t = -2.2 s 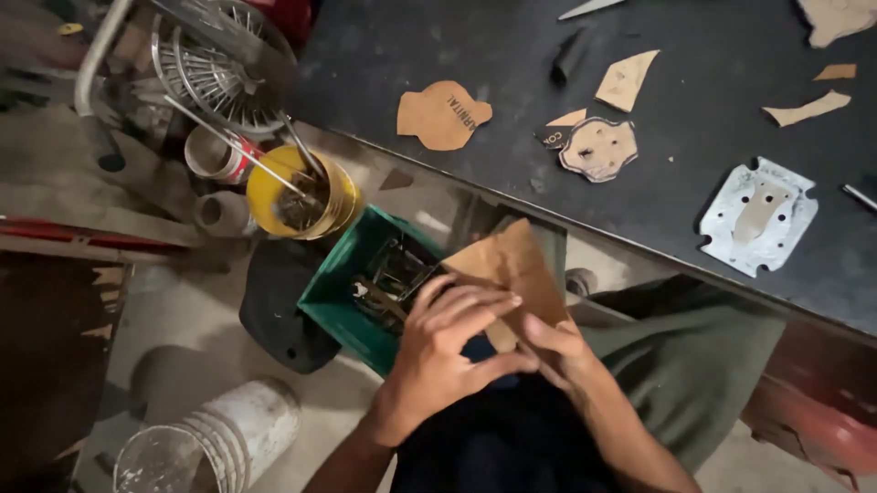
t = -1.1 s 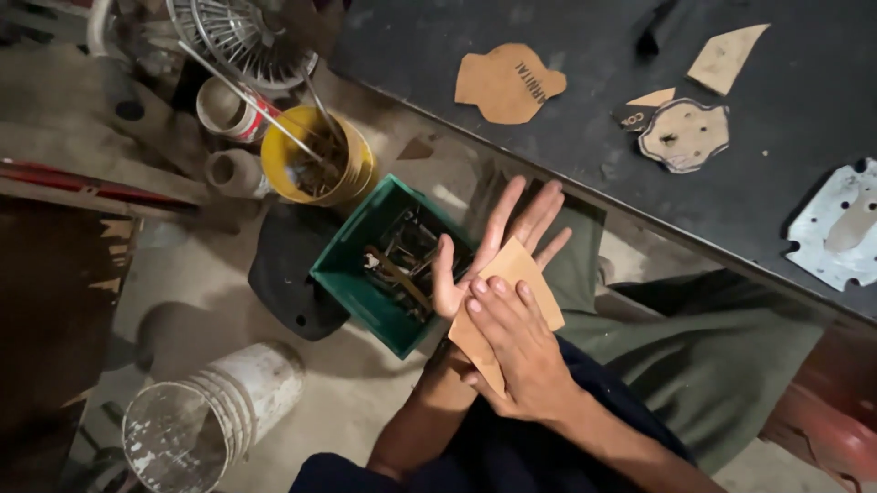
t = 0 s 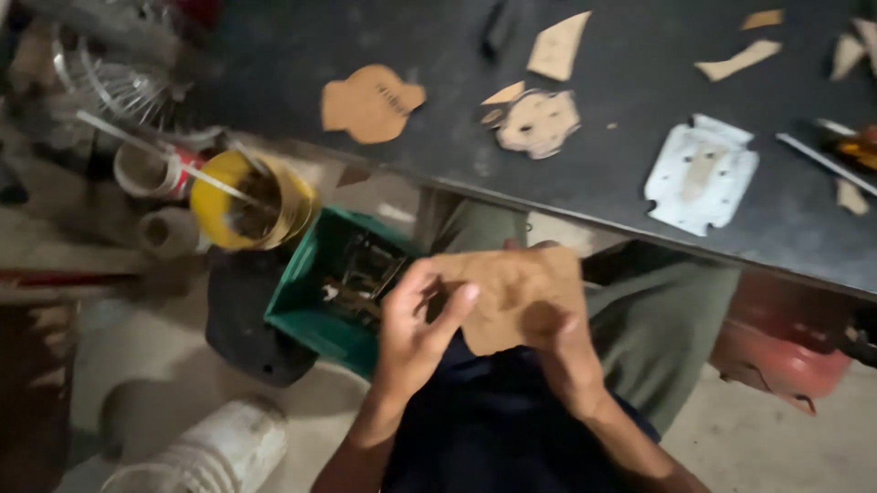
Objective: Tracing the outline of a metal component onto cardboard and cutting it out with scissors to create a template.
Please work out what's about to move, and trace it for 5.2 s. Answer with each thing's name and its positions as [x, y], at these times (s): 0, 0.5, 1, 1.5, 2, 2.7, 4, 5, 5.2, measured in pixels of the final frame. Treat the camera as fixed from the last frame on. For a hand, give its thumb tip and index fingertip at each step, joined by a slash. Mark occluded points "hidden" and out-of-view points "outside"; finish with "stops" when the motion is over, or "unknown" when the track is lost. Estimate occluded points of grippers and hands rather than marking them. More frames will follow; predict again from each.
square brown paper sheet: [513, 297] outside outside stops
brown cutout with black lettering: [370, 104] [370, 104] [370, 104] [344, 150] [358, 81] outside stops
ink-edged cardboard template: [539, 123] [539, 123] [539, 123] [539, 123] [539, 123] [539, 123] [582, 24] [605, 138] [605, 138]
left hand: [470, 289]/[463, 276] [322, 32]/[261, 20] [334, 11]/outside [348, 157]/[344, 146] outside [554, 162]/[546, 75] outside [665, 172]/[600, 77] [563, 120]/[522, 78]
right hand: [573, 321]/[532, 313] [677, 345]/[646, 280] [763, 290]/[734, 275] [717, 325]/[700, 295] [677, 331]/[660, 306] [713, 354]/[702, 313] [873, 312]/[789, 313] [716, 254]/[769, 168] [668, 285]/[744, 128]

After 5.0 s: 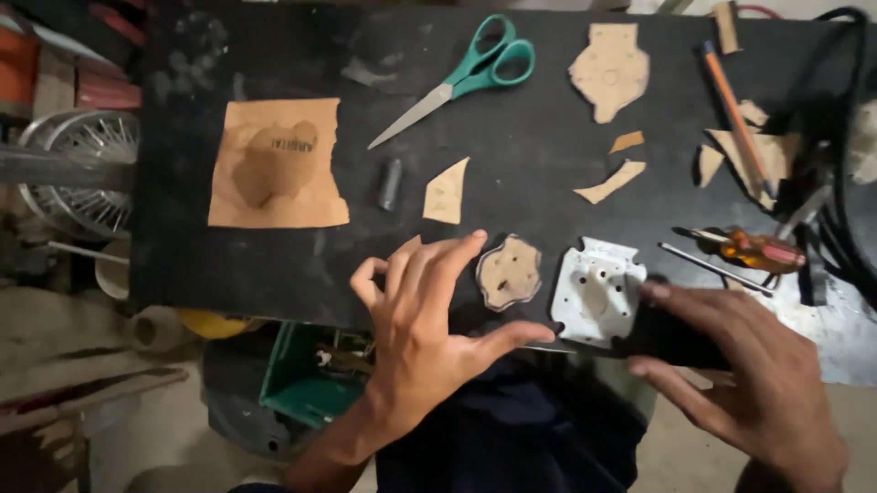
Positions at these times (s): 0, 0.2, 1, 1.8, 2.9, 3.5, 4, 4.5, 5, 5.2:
square brown paper sheet: [278, 163] [278, 163] [278, 163] [279, 164] [498, 285] [503, 276] stops
brown cutout with black lettering: [275, 164] [275, 164] [172, 133] [166, 103] stops
ink-edged cardboard template: [508, 273] [508, 273] [508, 273] [508, 273] [600, 320] [499, 281] stops
small flat metal reed strip: [596, 290] [596, 290] [596, 290] [596, 290] [596, 290] [596, 290] [596, 290] [596, 290] [630, 281] [512, 286]
left hand: [551, 334]/[482, 244] [449, 301]/[403, 271] [191, 133]/[108, 67] [270, 199]/[175, 162] [450, 254]/[440, 218] [483, 307]/[469, 266] [493, 305]/[488, 264] [490, 303]/[489, 269] [493, 302]/[485, 268] [492, 303]/[478, 248]
right hand: [629, 372]/[658, 294] [601, 388]/[635, 246] [600, 359]/[622, 228] [486, 343]/[507, 222] [568, 379]/[629, 281] [493, 321]/[490, 278] [596, 303]/[619, 277] [622, 280]/[636, 181] [655, 266]/[659, 261] [526, 279]/[523, 251]

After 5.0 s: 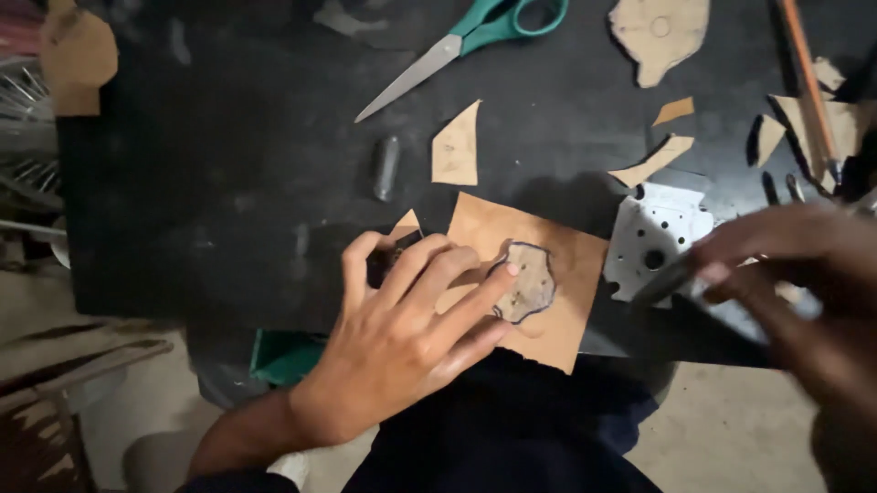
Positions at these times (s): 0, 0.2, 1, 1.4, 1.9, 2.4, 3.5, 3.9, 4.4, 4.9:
small flat metal reed strip: [667, 281] [530, 287] [516, 270] [527, 274] [525, 273] [524, 279] [519, 280] stops
left hand: [513, 312]/[505, 274] [513, 314]/[497, 252] [479, 307]/[509, 306] [492, 306]/[510, 301] [508, 307]/[515, 298] [510, 310]/[512, 298] [492, 306]/[491, 300] [499, 312]/[491, 302] [503, 307]/[494, 299] [502, 310]/[496, 296]
right hand: [706, 270]/[711, 264] [553, 288]/[551, 254] [523, 267]/[536, 260] [543, 346]/[531, 308] [542, 341]/[532, 304] [539, 346]/[528, 315] [529, 366]/[503, 314] [531, 365]/[502, 315] [502, 377]/[502, 311] [513, 352]/[503, 308]

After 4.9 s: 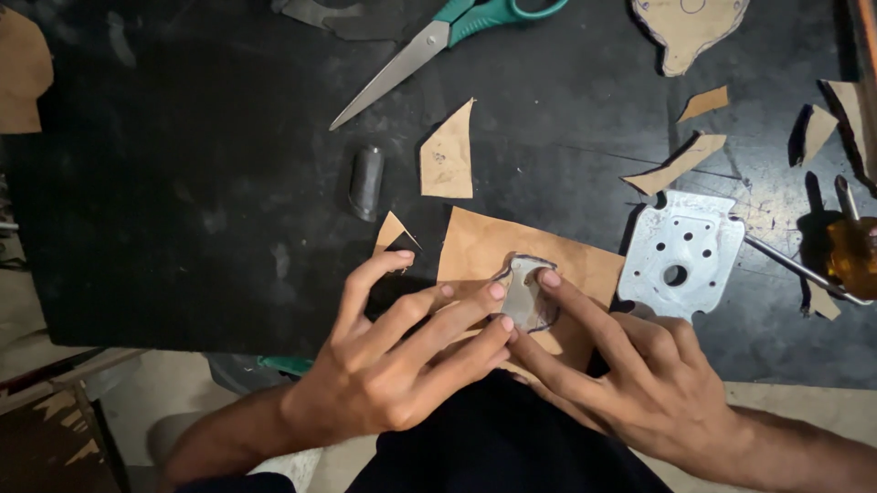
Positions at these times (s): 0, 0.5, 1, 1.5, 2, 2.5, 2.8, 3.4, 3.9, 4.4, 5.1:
small flat metal reed strip: [522, 292] [524, 293] [525, 292] [525, 290] [532, 291] [565, 272] [542, 289] [585, 236] [606, 212] [616, 213] [616, 213]
orange pen with blue end: [869, 62] [869, 62] [869, 62] [869, 62] [869, 62] [869, 62] [869, 62] [869, 62] [869, 62] [839, 52] [696, 387]
left hand: [508, 337]/[501, 323] [509, 334]/[478, 317] [500, 394]/[471, 322] [493, 370]/[479, 313] [512, 383]/[483, 320] [511, 371]/[475, 324] [507, 368]/[478, 324] [510, 372]/[476, 328] [516, 389]/[518, 335] [512, 439]/[528, 354] [509, 396]/[498, 334]
right hand: [521, 369]/[509, 324] [518, 361]/[507, 324] [513, 356]/[507, 328] [545, 347]/[518, 331] [542, 365]/[573, 324] [520, 380]/[581, 269] [538, 357]/[542, 306] [518, 383]/[589, 251] [580, 424]/[633, 289] [843, 103]/[860, 77] [601, 353]/[594, 329]

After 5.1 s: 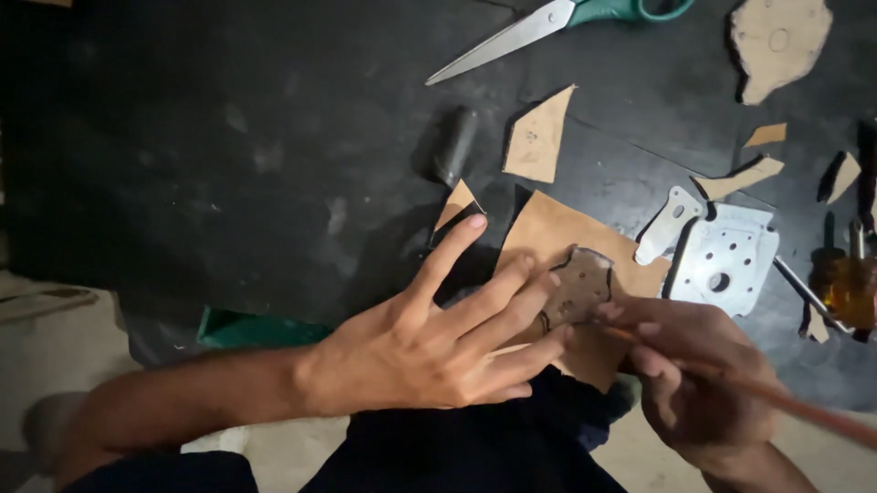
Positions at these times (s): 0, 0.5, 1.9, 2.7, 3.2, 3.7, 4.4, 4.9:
orange pen with blue end: [747, 386] [716, 385] [674, 381] [682, 385] [699, 397] [697, 386] [767, 352] [734, 339]
left hand: [552, 386]/[560, 323] [559, 361]/[552, 319] [544, 360]/[526, 320] [550, 359]/[514, 318] [556, 371]/[538, 313] [554, 377]/[536, 326] [556, 387]/[555, 319] [560, 379]/[551, 317]
right hand: [646, 352]/[628, 331] [620, 350]/[629, 327] [616, 347]/[606, 334] [599, 337]/[595, 324] [599, 338]/[594, 330] [602, 325]/[609, 313] [665, 308]/[698, 296] [627, 287]/[631, 279]

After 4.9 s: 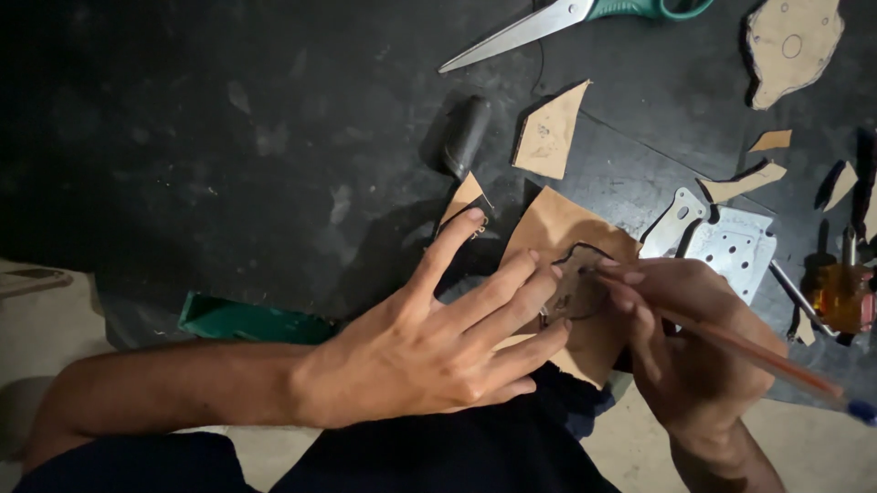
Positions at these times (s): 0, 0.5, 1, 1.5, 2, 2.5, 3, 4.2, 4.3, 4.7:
orange pen with blue end: [733, 344] [731, 345] [737, 329] [756, 361] [730, 359] [769, 355] [711, 343] [706, 334] [675, 357] [665, 351]
left hand: [557, 377]/[551, 316] [551, 397]/[552, 316] [562, 401]/[553, 321] [564, 403]/[563, 317] [561, 406]/[565, 318] [565, 410]/[569, 320] [559, 410]/[530, 336] [555, 410]/[527, 334] [556, 412]/[517, 343] [555, 415]/[519, 342]
right hand: [626, 289]/[629, 281] [617, 292]/[625, 278] [622, 297]/[629, 273] [647, 305]/[630, 295] [614, 307]/[613, 287] [647, 313]/[647, 299] [603, 301]/[597, 285] [595, 301]/[602, 283] [576, 305]/[590, 298] [556, 312]/[588, 294]

